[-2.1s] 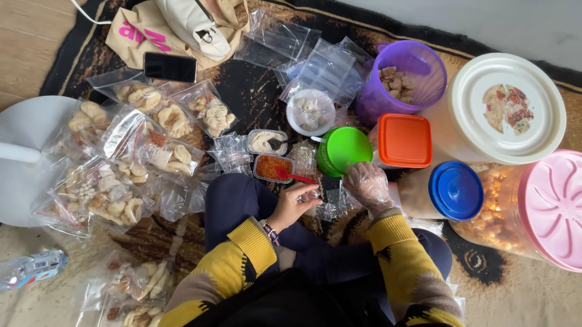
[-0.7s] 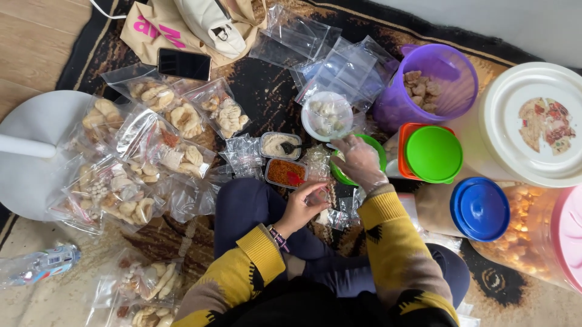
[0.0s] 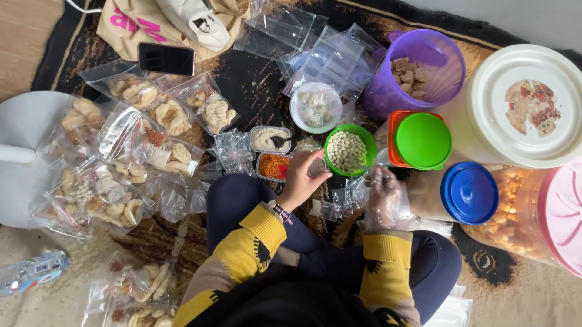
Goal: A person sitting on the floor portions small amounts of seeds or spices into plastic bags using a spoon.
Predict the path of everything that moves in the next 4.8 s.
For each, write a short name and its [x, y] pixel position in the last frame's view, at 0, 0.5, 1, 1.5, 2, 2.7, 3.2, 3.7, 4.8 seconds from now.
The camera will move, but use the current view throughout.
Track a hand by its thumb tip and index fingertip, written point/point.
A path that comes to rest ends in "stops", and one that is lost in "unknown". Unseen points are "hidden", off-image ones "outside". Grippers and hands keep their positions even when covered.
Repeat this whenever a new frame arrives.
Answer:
translucent pale blue spoon: hidden [364, 166] [371, 161] [371, 158] [376, 140] [368, 154] [359, 166] [360, 166] [374, 140]
small clear zip bag (white seeds): [317, 168] [330, 156] [341, 152] [345, 154] [359, 149] [350, 154] [342, 157] [327, 161] [353, 152]
left hand: [329, 174]/[324, 151] [337, 162]/[337, 144] [342, 159]/[349, 140] [348, 163]/[351, 144] [368, 159]/[361, 140] [359, 162]/[355, 143] [354, 160]/[351, 140] [338, 165]/[333, 144] [364, 157]/[358, 134]
right hand: [378, 169]/[377, 166] [391, 171]/[387, 171] [404, 170]/[400, 170] [400, 158]/[397, 158] [384, 132]/[387, 132] [386, 155]/[388, 152] [374, 164]/[372, 164] [385, 167]/[379, 168] [387, 133]/[385, 138]

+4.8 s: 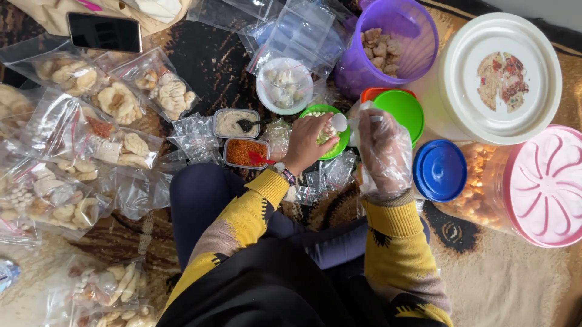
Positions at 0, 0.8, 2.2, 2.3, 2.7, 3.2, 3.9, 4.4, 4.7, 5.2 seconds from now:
translucent pale blue spoon: [348, 121] [336, 150] stops
small clear zip bag (white seeds): [327, 134] [309, 154] [317, 201] [316, 200] [314, 198] [321, 204] [325, 214] [326, 217] [323, 219] [321, 217]
left hand: [339, 138]/[332, 113] [325, 163]/[310, 136] [319, 199]/[321, 186] [316, 195]/[319, 183] [316, 194]/[317, 184] [323, 206]/[323, 197] [320, 206]/[323, 201] [321, 209]/[326, 205] [320, 213]/[324, 210] [322, 209]/[323, 210]
right hand: [362, 114]/[360, 119] [345, 167]/[369, 152] [322, 213]/[322, 200] [320, 212]/[321, 200] [319, 210]/[315, 200] [327, 218]/[325, 209] [338, 222]/[341, 222] [336, 223]/[340, 223] [333, 224]/[337, 226] [326, 222]/[330, 222]

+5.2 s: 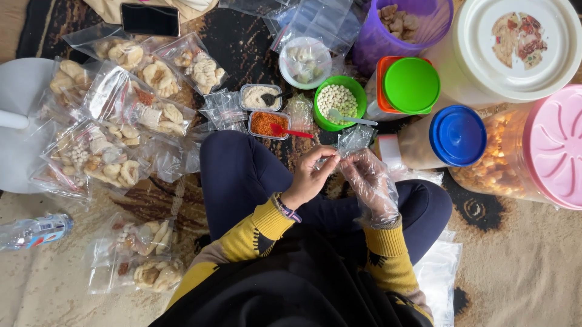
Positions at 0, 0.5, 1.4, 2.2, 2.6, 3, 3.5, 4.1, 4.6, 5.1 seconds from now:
small clear zip bag (white seeds): [336, 163] [334, 167] [321, 168] [314, 166] stops
small clear zip bag (chili spice): hidden hidden hidden [299, 109] [300, 105] [312, 155] [322, 168] [325, 166] [331, 176] [330, 176]
left hand: [337, 156]/[339, 158] [336, 154]/[338, 158] [322, 166]/[320, 168] [302, 119]/[294, 114] [300, 107]/[294, 109] [308, 142]/[307, 146] [319, 162]/[317, 166] [324, 165]/[319, 162] [336, 186]/[339, 161] [340, 188]/[336, 163]
right hand: [341, 162]/[345, 165] [338, 163]/[346, 166] [420, 146]/[405, 144] [406, 146]/[395, 142] [398, 144]/[390, 142] [331, 176]/[343, 157] [317, 185]/[326, 174] [326, 177]/[328, 174] [338, 172]/[340, 172] [340, 174]/[344, 172]

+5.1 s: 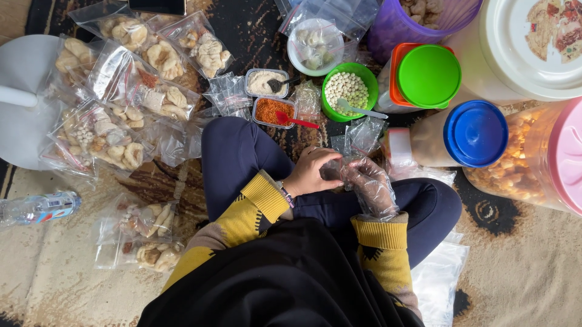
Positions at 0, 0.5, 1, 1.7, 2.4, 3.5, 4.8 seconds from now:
round green lid: [428, 75] [428, 75] [428, 75] [430, 78] [349, 88] [343, 89] [343, 89]
small clear zip bag (chili spice): [333, 170] [331, 168] [327, 159] [319, 153] [236, 99] [244, 97] [262, 104]
left hand: [343, 183]/[341, 156] [342, 176]/[342, 158] [338, 164]/[336, 148] [331, 158]/[327, 138] [253, 97]/[239, 76] [257, 102]/[246, 80] [265, 107]/[266, 91]
right hand: [344, 169]/[348, 167] [351, 163]/[355, 160] [412, 111]/[427, 95] [422, 110]/[424, 105] [341, 113]/[347, 117] [289, 117]/[289, 113] [310, 117]/[309, 123]

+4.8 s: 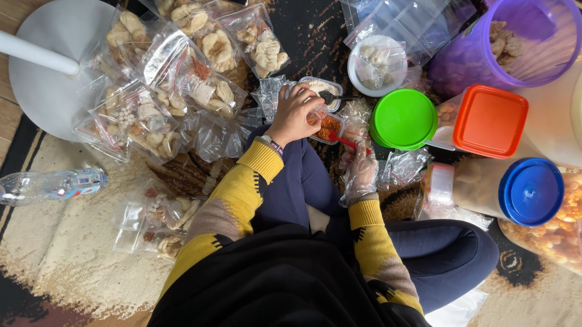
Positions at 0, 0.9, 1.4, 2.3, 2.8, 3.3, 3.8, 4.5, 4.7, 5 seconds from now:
small red spoon: [341, 139] [352, 135] [349, 124] [317, 101] [336, 132] [335, 139] stops
small clear zip bag (chili spice): [315, 116] [316, 114] [316, 118] [311, 114] [300, 101] [306, 114] [354, 176] [368, 204] [371, 199] [366, 192]
left hand: [316, 120]/[322, 104] [314, 122]/[321, 103] [317, 126]/[325, 107] [322, 118]/[321, 96] [309, 111]/[303, 88] [317, 121]/[311, 97] [365, 183]/[363, 159] [360, 202]/[374, 186] [364, 200]/[372, 194] [365, 200]/[367, 188]
right hand: [360, 139]/[356, 144] [373, 138]/[370, 141] [370, 123]/[365, 126] [322, 103]/[323, 103] [350, 134]/[343, 133] [346, 160]/[368, 149] [356, 183]/[364, 176] [383, 203]/[388, 200] [385, 200]/[390, 192] [373, 202]/[384, 186]

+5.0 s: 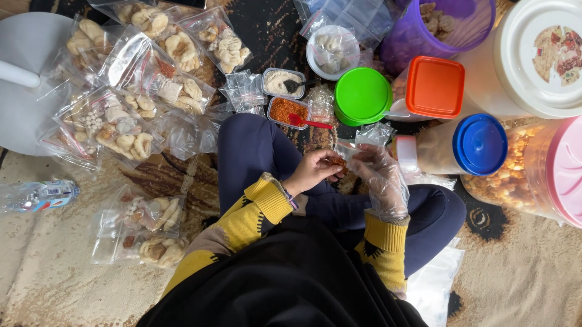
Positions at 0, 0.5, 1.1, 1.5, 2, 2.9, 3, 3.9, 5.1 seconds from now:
small clear zip bag (chili spice): [341, 160] [344, 153] [342, 156] [339, 158] [337, 158] [337, 159] [337, 159] [339, 161] [360, 157]
left hand: [341, 170]/[342, 159] [337, 163]/[339, 151] [336, 155]/[337, 151] [336, 157]/[335, 154] [334, 152]/[337, 146] [332, 157]/[332, 154] [333, 160]/[334, 158] [335, 152]/[339, 153] [358, 166]/[372, 154]
right hand: [347, 164]/[356, 150] [338, 172]/[346, 155] [343, 170]/[348, 158] [341, 171]/[346, 157] [347, 153]/[343, 154] [336, 160]/[337, 160] [336, 168]/[339, 164] [350, 157]/[351, 161] [445, 160]/[454, 152]

